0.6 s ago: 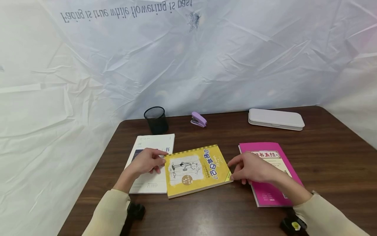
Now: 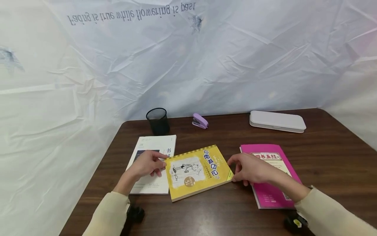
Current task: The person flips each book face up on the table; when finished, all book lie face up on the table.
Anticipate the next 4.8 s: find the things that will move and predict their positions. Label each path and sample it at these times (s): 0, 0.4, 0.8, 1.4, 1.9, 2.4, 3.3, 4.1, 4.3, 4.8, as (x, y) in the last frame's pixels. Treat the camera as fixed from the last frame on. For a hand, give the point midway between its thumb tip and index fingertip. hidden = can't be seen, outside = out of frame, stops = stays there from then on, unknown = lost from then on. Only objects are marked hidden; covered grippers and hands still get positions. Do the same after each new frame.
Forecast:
yellow book: (199, 172) (198, 171) (197, 171) (198, 172) (198, 171) (201, 168) (203, 164) (204, 159) (204, 158) (204, 156)
left hand: (167, 163) (167, 165) (166, 168) (166, 176) (168, 182) (175, 188) (184, 178) (187, 173) (187, 171) (187, 168)
right hand: (231, 175) (231, 174) (231, 169) (232, 164) (231, 157) (227, 148) (221, 146) (222, 151) stops

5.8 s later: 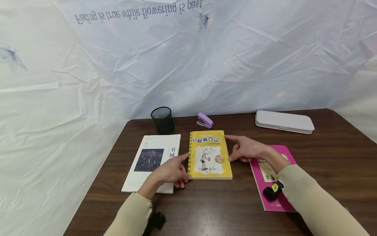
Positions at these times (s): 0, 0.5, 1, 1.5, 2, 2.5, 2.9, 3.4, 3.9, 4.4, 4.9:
left hand: (192, 166) (193, 166) (209, 170) (226, 181) (246, 188) (262, 193) (271, 197) (268, 198) (258, 193) stops
right hand: (228, 148) (228, 147) (236, 140) (261, 140) (281, 144) (289, 147) (289, 150) (287, 152) (289, 154) (291, 152) (297, 147)

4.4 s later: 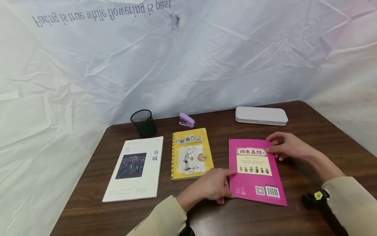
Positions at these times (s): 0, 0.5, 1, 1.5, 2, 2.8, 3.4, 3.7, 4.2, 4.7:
pink book: (255, 169) (255, 168) (255, 168) (255, 168) (254, 164) (252, 161) (254, 154) (253, 149) (247, 144) (244, 139)
left hand: (238, 187) (238, 187) (237, 187) (237, 187) (238, 187) (237, 184) (235, 175) (232, 169) (227, 160) (223, 149)
right hand: (269, 145) (274, 139) (274, 141) (274, 142) (274, 140) (274, 139) (275, 135) (278, 133) (280, 130) (280, 129)

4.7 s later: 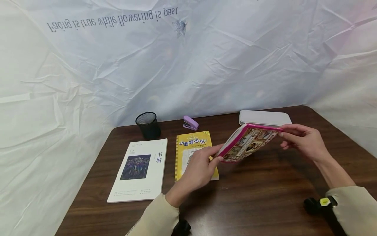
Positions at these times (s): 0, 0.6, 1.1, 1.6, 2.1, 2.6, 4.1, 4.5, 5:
pink book: (248, 142) (246, 139) (243, 139) (232, 142) (228, 153) (228, 160) (226, 164) stops
left hand: (227, 152) (221, 142) (215, 141) (203, 146) (201, 158) (201, 167) (197, 147) stops
right hand: (284, 133) (286, 128) (281, 125) (269, 131) (261, 143) (259, 150) (261, 177) stops

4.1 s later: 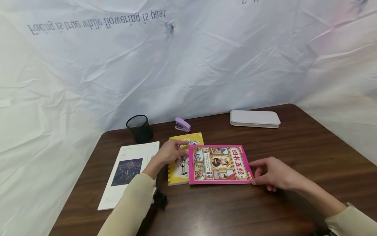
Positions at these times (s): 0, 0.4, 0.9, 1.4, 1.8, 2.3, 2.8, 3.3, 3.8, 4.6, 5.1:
pink book: (219, 164) (219, 164) (219, 164) (219, 164) (219, 164) (220, 163) (221, 163) (222, 163) (222, 161) (228, 160) (231, 159)
left hand: (189, 148) (190, 150) (190, 151) (189, 154) (188, 156) (188, 159) (190, 163) (193, 164) (198, 165) (209, 170) (213, 171)
right hand: (252, 175) (251, 177) (252, 176) (252, 171) (252, 166) (253, 162) (255, 158) (255, 154) (253, 150) stops

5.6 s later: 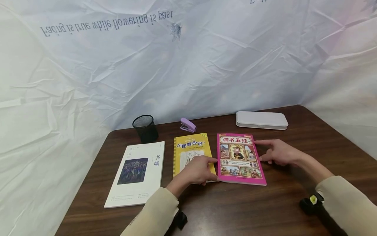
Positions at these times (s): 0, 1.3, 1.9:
left hand: (221, 172) (229, 168) (231, 168)

